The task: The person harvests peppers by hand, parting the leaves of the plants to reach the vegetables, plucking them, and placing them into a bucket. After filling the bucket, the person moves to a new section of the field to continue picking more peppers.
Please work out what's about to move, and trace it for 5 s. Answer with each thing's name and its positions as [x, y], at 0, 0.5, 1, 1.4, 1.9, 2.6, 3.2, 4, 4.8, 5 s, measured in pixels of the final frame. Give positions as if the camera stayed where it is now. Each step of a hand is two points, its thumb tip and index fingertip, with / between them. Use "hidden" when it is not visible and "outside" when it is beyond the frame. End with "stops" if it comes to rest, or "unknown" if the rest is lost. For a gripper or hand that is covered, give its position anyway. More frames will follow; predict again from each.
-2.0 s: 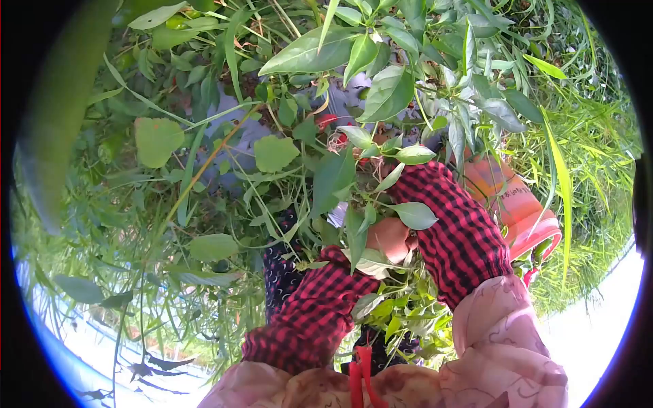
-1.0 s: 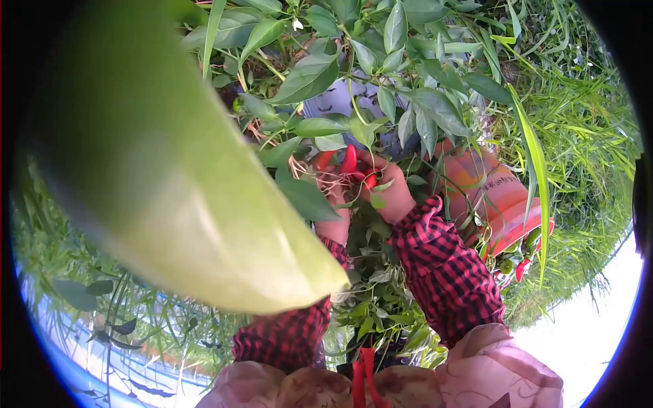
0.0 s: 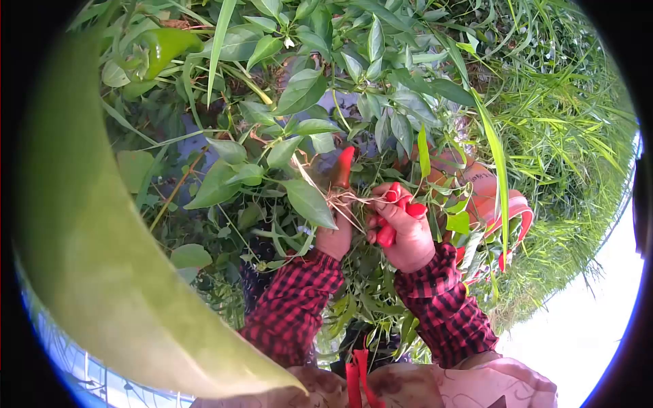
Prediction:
handful of red peppers: [396, 212] [421, 236] [501, 329] [515, 317] [505, 262] [505, 262] [505, 262] [505, 262] hidden hidden
handful of green peppers: hidden hidden hidden hidden hidden hidden hidden [378, 269] [366, 331] [354, 223]
dry weed stem: [339, 201] [369, 225] [425, 304] [347, 210] [349, 210] [359, 235] hidden hidden hidden hidden
leafy pepper plant: [372, 286] [372, 286] [421, 282] [416, 280] [415, 282] [406, 262] [390, 266] [382, 258] [392, 259] [376, 252]
left hand: [346, 193]/[352, 188] [381, 233]/[383, 217] [395, 246]/[388, 217] [370, 276]/[374, 264] [353, 281]/[352, 278] [348, 290]/[357, 261] [363, 299]/[361, 293] [359, 246]/[347, 237] [356, 260]/[355, 232] [363, 268]/[359, 259]
right hand: [381, 204]/[375, 195] [397, 248]/[400, 219] [486, 350]/[486, 331] [520, 310]/[518, 304] [512, 291]/[508, 281] [451, 395]/[448, 386] [365, 259]/[357, 224] [362, 265]/[378, 261] [339, 335]/[342, 327] [346, 236]/[348, 215]

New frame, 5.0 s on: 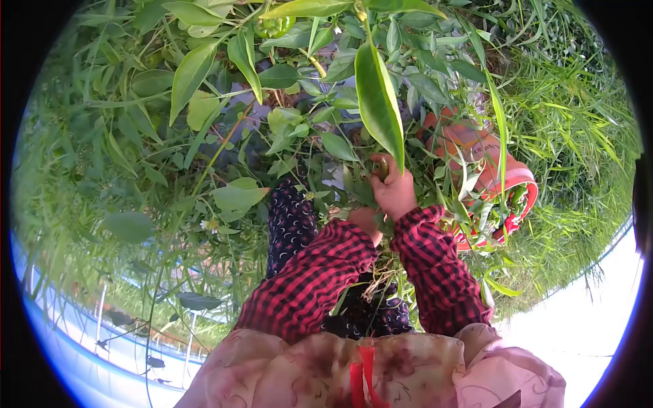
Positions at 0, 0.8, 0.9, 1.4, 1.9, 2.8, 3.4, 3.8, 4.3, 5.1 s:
handful of green peppers: [382, 169] hidden hidden hidden [431, 192] [427, 190] [416, 195] [416, 232] [370, 230] [313, 226]
small green peppers: hidden [362, 251] [347, 237] [232, 166] [283, 197] [392, 281] [314, 181] [252, 229] [285, 272] hidden
leafy pepper plant: [398, 199] [398, 199] [396, 194] [399, 172] [395, 168] [381, 160] [377, 153] [370, 157] [385, 169] [385, 169]
left hand: [384, 216]/[380, 208] [374, 256]/[355, 252] [359, 240]/[351, 234] [237, 162]/[221, 126] [281, 208]/[270, 184] [395, 283]/[397, 253] [319, 126]/[330, 130] [241, 211]/[262, 205] [303, 259]/[264, 213] [167, 126]/[179, 117]
right hand: [374, 181]/[376, 162] [400, 200]/[384, 186] [404, 196]/[386, 180] [392, 194]/[374, 174] [427, 185]/[418, 169] [414, 195]/[414, 192] [390, 200]/[387, 185] [365, 228]/[373, 195] [302, 228]/[262, 202] [304, 223]/[290, 203]

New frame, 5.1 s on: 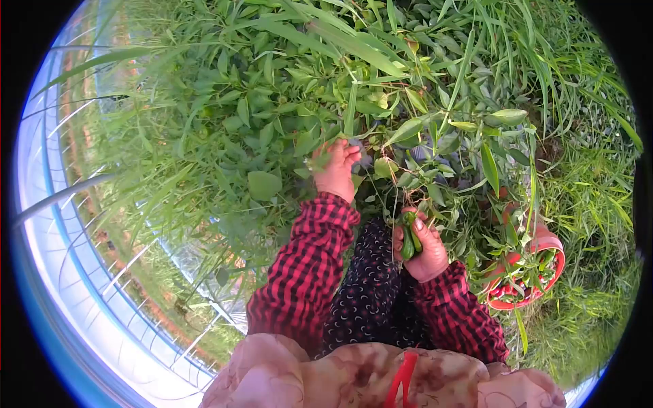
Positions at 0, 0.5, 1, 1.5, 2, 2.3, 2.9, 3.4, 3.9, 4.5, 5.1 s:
handful of green peppers: [410, 238] [413, 249] [438, 252] [521, 288] [549, 258] [549, 258] [549, 258] [549, 258] hidden hidden hidden
plump green peppers: hidden hidden [295, 195] [420, 296] [429, 289] [474, 306] hidden hidden hidden hidden hidden
dry weed stem: [398, 199] [398, 199] [398, 199] [398, 199] [398, 199] [398, 199] [398, 199] [398, 199] [365, 216] hidden hidden
left hand: [335, 141]/[338, 139] [276, 124]/[262, 119] [300, 179]/[302, 182] [419, 311]/[429, 297] [424, 295]/[435, 281] [481, 312]/[485, 296] [461, 321]/[473, 299] [419, 286]/[426, 270] [369, 279]/[371, 267] [309, 288]/[307, 281] [356, 306]/[358, 294]
right hand: [420, 222]/[409, 213] [426, 232]/[411, 226] [454, 248]/[445, 227] [536, 293]/[542, 273] [552, 294]/[557, 290] [518, 326]/[536, 310] [505, 315]/[508, 310] [522, 317]/[523, 313] [546, 264]/[559, 260] [534, 295]/[543, 279] [475, 324]/[471, 327]

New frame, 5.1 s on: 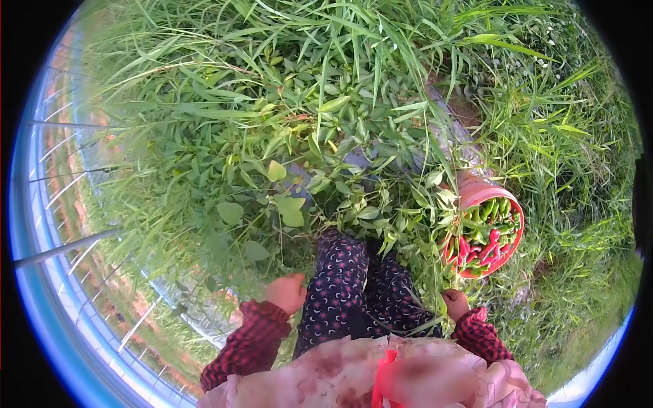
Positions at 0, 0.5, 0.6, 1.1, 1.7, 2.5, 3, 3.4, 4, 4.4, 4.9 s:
handful of slim green peppers: hidden hidden hidden hidden hidden hidden hidden hidden [271, 214] [317, 210] [313, 200]
leafy pepper plant: [393, 209] [393, 209] [393, 209] [393, 209] [360, 199] [378, 240] [376, 246] [414, 249] [424, 256] [394, 246] [375, 225]
left hand: [300, 289]/[300, 279] [286, 275]/[286, 272] [281, 279]/[277, 268] [296, 282]/[292, 273] [268, 241]/[268, 235] [320, 210]/[322, 208] [335, 224]/[344, 211] [361, 248]/[363, 233] [269, 215]/[270, 204] [326, 210]/[325, 209] [338, 195]/[339, 193]
right hand: [441, 294]/[439, 299] [451, 301]/[451, 307] [455, 301]/[455, 306] [442, 302]/[441, 292] [301, 201]/[296, 185] [369, 228]/[356, 216] [365, 225]/[360, 216] [388, 225]/[382, 216] [389, 248]/[383, 237] [360, 245]/[361, 230] [331, 217]/[340, 193]

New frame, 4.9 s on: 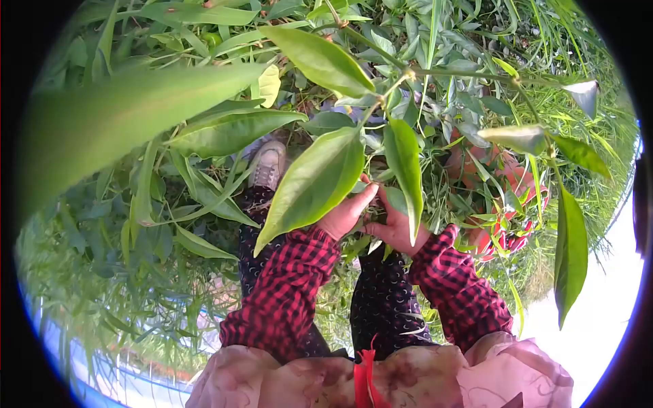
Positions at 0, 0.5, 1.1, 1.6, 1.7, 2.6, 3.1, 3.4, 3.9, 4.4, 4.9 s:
handful of slim green peppers: [342, 213] [331, 195] [301, 200] hidden hidden hidden hidden hidden [396, 191] [566, 237] [534, 209]
leafy pepper plant: [383, 204] [386, 198] [388, 222] hidden hidden hidden hidden hidden hidden hidden hidden
left hand: [372, 191]/[370, 186] [351, 193]/[349, 189] [287, 173]/[295, 176] [273, 171]/[271, 167] [276, 168]/[268, 162] [214, 168]/[221, 170] [253, 155]/[265, 151] [301, 157]/[319, 151] [350, 164]/[396, 158] [446, 241]/[447, 212] [446, 222]/[446, 197]
right hand: [364, 231]/[370, 185] [349, 241]/[349, 232] [360, 268]/[351, 243] [272, 108]/[271, 110] [285, 98]/[277, 100] [251, 164]/[242, 141] [271, 170]/[271, 161] [328, 150]/[326, 145] [384, 202]/[392, 177] [571, 231]/[574, 227] [524, 215]/[534, 201]

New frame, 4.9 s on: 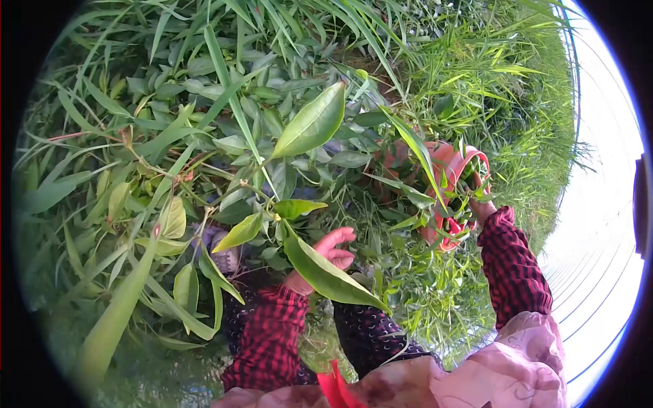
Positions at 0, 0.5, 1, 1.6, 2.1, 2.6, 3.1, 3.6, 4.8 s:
bushy pepper plant: [276, 117] [254, 119] [255, 143] [271, 165] [267, 178] [262, 178] [257, 182] [218, 161] [215, 220]
left hand: [348, 257]/[349, 231] [332, 250]/[326, 241] [288, 218]/[259, 197] [280, 216]/[281, 216] [269, 225]/[263, 224] [253, 216]/[262, 204] [268, 222]/[267, 219] [290, 240]/[292, 245] [159, 256]/[144, 252]
right hand: [466, 191]/[470, 172] [287, 112]/[292, 71] [274, 211]/[263, 189] [308, 205]/[307, 186] [302, 164]/[315, 145] [280, 240]/[281, 208] [298, 232]/[290, 222] [239, 82]/[235, 78] [246, 211]/[238, 213]

